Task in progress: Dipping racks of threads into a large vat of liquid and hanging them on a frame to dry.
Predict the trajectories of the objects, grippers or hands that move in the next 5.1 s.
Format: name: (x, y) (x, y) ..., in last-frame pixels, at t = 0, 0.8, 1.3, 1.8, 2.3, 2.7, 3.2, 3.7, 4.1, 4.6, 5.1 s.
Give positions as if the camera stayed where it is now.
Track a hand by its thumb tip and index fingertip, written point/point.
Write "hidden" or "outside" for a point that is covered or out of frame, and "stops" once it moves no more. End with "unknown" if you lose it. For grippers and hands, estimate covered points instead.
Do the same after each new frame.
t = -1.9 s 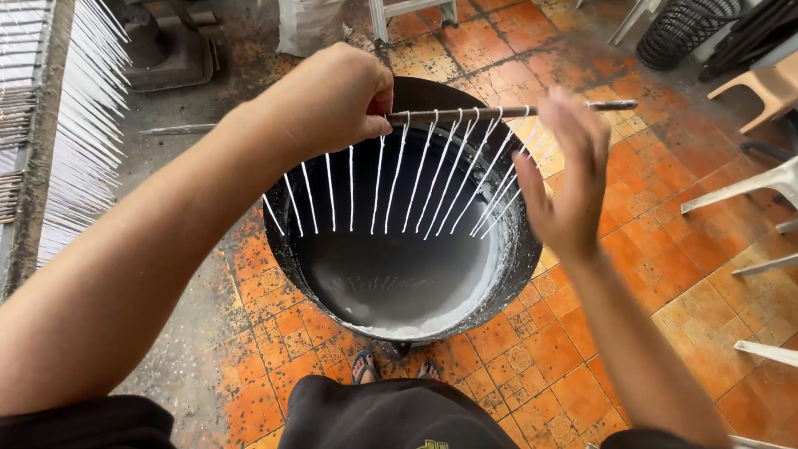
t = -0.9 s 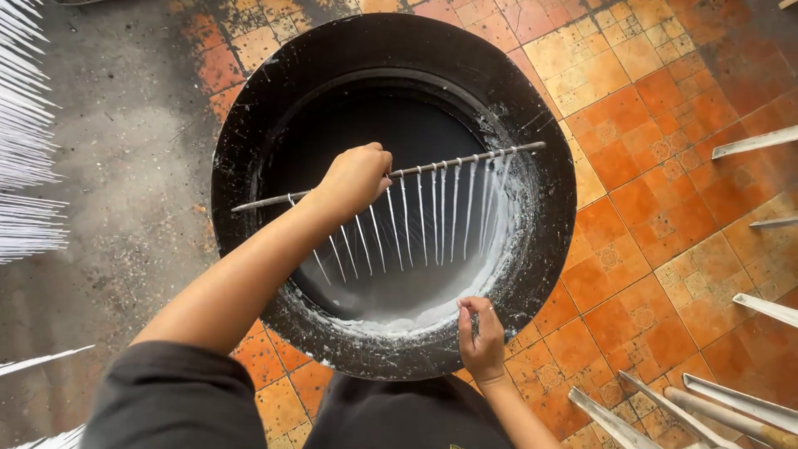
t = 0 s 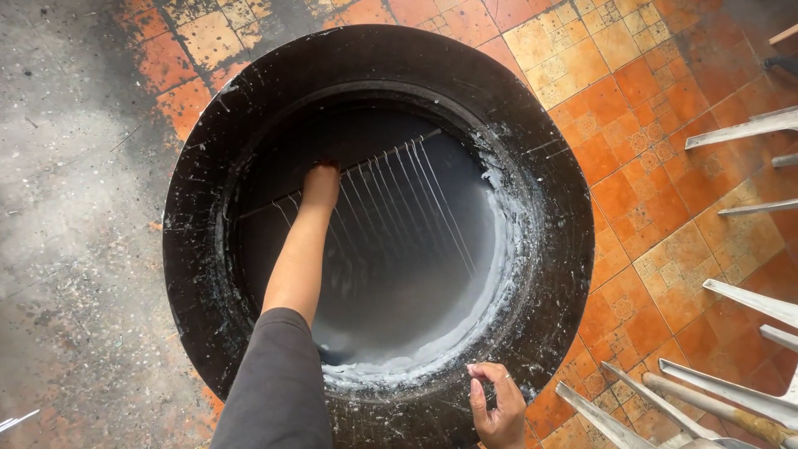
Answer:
rod with hanging white threads: (349, 181) (352, 192) (355, 189) (374, 221) (441, 371) outside outside outside (427, 383) (370, 187) (377, 243)
left hand: (329, 175)/(331, 172) (331, 193)/(338, 188) (342, 187)/(337, 187) (361, 221)/(352, 225) (391, 324)/(388, 324) (423, 448)/outside outside outside (407, 381)/(404, 368) (358, 193)/(349, 195) (369, 248)/(364, 247)
right hand: (478, 382)/(473, 371) (478, 383)/(473, 372) (475, 387)/(469, 378) (489, 387)/(479, 374) (685, 387)/(698, 354) outside/(622, 429) outside outside (576, 406)/(583, 398) (472, 389)/(469, 363) (467, 389)/(468, 363)

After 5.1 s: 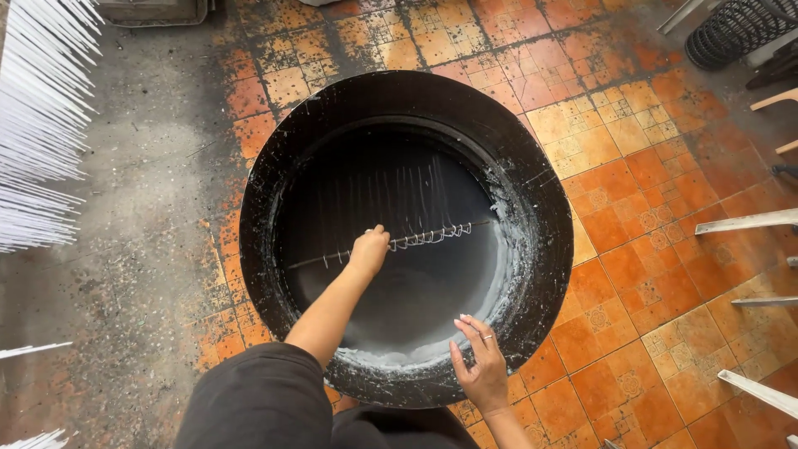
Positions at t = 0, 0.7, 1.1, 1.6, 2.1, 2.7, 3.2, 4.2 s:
rod with hanging white threads: (394, 243) (399, 184) (421, 174) (424, 264) (423, 280) (426, 288) (419, 281) (400, 203)
left hand: (386, 246)/(382, 244) (391, 182)/(384, 183) (407, 165)/(400, 154) (402, 248)/(400, 240) (404, 270)/(401, 260) (410, 278)/(409, 270) (403, 279)/(402, 271) (388, 200)/(385, 192)
right hand: (452, 343)/(455, 322) (459, 344)/(457, 327) (593, 227)/(599, 209) (524, 267)/(522, 236) (539, 277)/(539, 249) (541, 288)/(544, 258) (574, 272)/(574, 257) (492, 328)/(507, 303)

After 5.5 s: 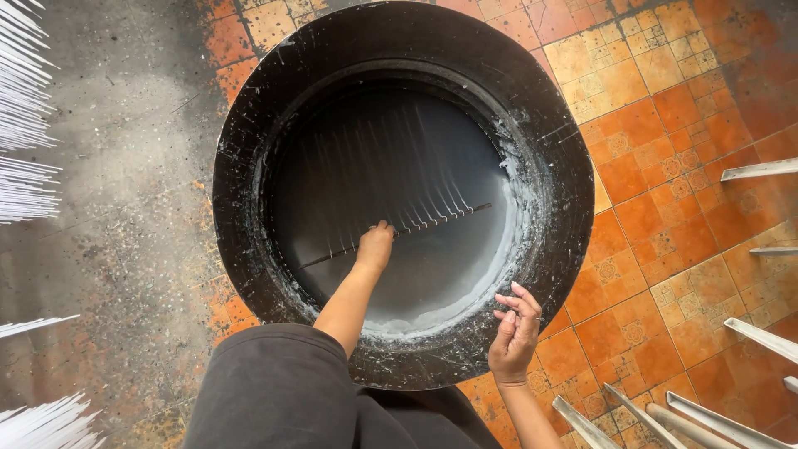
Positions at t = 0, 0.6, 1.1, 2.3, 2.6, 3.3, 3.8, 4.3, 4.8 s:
rod with hanging white threads: (397, 231) (397, 205) (429, 224) (459, 321) (460, 324) (455, 332) (444, 333) (435, 322) (425, 286)
left hand: (389, 240)/(388, 238) (389, 205)/(386, 202) (397, 216)/(402, 212) (355, 315)/(348, 293) (376, 321)/(376, 303) (416, 322)/(418, 306) (405, 325)/(405, 317) (404, 310)/(403, 304) (411, 289)/(410, 280)
right hand: (513, 315)/(508, 297) (512, 312)/(508, 304) (575, 278)/(591, 244) (555, 314)/(542, 315) (558, 319)/(536, 304) (546, 336)/(535, 311) (567, 329)/(565, 311) (586, 310)/(591, 288) (511, 329)/(522, 317)

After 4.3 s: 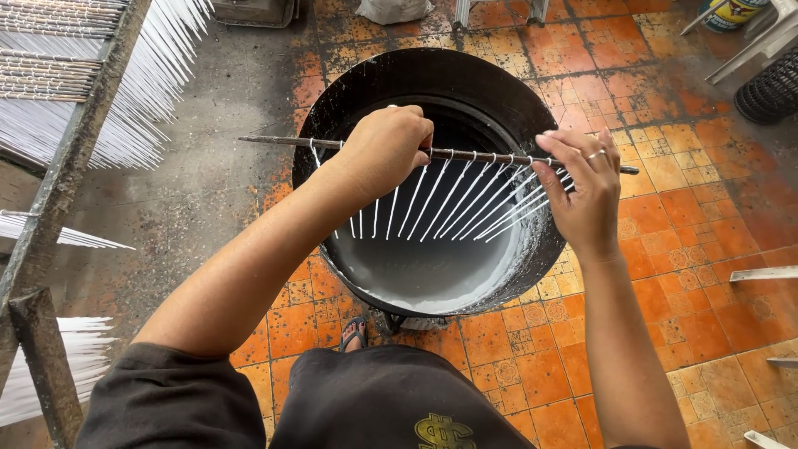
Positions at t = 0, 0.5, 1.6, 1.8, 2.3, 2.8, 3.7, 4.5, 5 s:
rod with hanging white threads: (439, 165) (434, 187) (408, 171) (407, 177) (415, 150) (424, 109) (439, 133) (459, 145) (422, 96)
left hand: (420, 157)/(421, 149) (424, 189)/(424, 180) (400, 167)/(397, 167) (400, 171)/(399, 170) (409, 151)/(403, 150) (413, 104)/(407, 107) (421, 126)/(419, 119) (446, 136)/(444, 130) (385, 87)/(372, 84)
right hand: (535, 161)/(538, 144) (495, 261)/(504, 247) (482, 265)/(479, 254) (480, 260)/(480, 252) (482, 268)/(485, 260) (484, 268)/(491, 259) (580, 130)/(589, 106) (613, 149)/(624, 132) (475, 255)/(464, 251)

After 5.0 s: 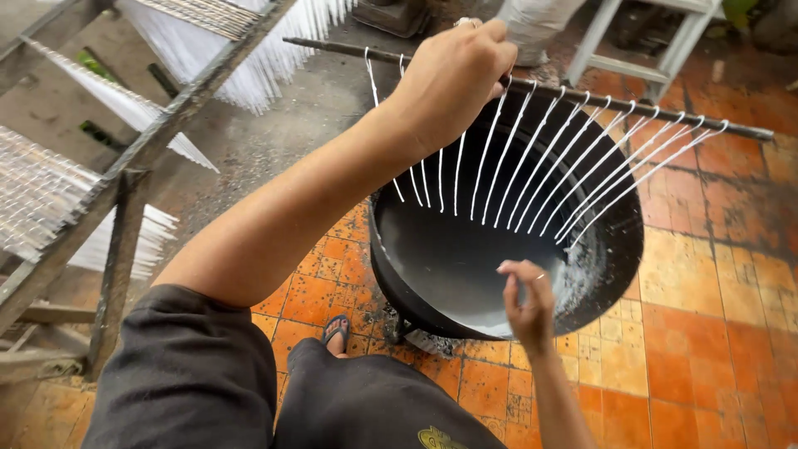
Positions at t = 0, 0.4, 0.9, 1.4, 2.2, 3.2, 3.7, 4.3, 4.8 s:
rod with hanging white threads: (524, 106) (363, 6) (176, 10) outside outside (149, 11) (178, 74) (186, 93) (185, 102)
left hand: (493, 90)/(485, 81) (264, 9)/(239, 9) outside outside outside (107, 128)/(109, 125) (110, 134)/(112, 130) stops
right hand: (512, 276)/(504, 269) (392, 311)/(377, 315) (240, 126)/(237, 133) outside outside outside (145, 44)/(144, 42) (159, 75)/(158, 70) (160, 77)/(161, 69)

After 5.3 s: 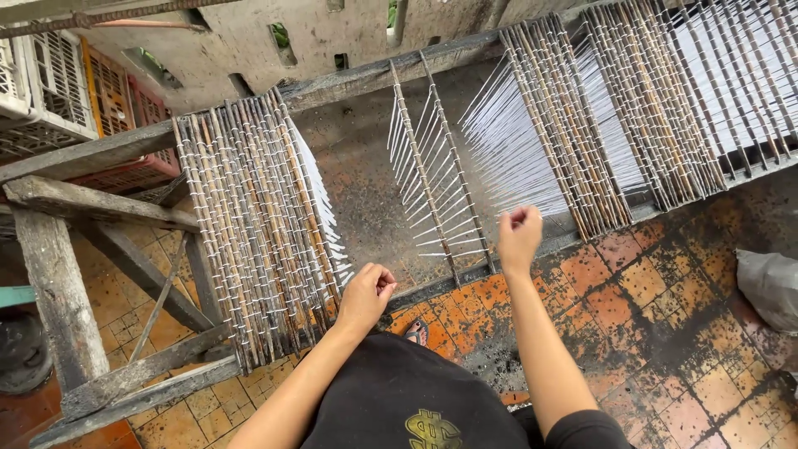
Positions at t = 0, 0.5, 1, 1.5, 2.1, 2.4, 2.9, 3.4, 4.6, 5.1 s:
rod with hanging white threads: (420, 175) (420, 175) (420, 175) (418, 177) (406, 122) (419, 57) (540, 214) outside outside outside
left hand: (394, 287)/(391, 285) (407, 284)/(403, 289) (428, 205)/(421, 202) (432, 198)/(423, 205) (451, 162)/(440, 168) (518, 165)/(503, 170) outside outside unknown
right hand: (503, 219)/(509, 219) (511, 356)/(516, 364) (496, 362)/(500, 359) (500, 364)/(502, 362) (492, 360)/(493, 357) (494, 369)/(495, 367) (533, 426)/(532, 407) outside outside outside

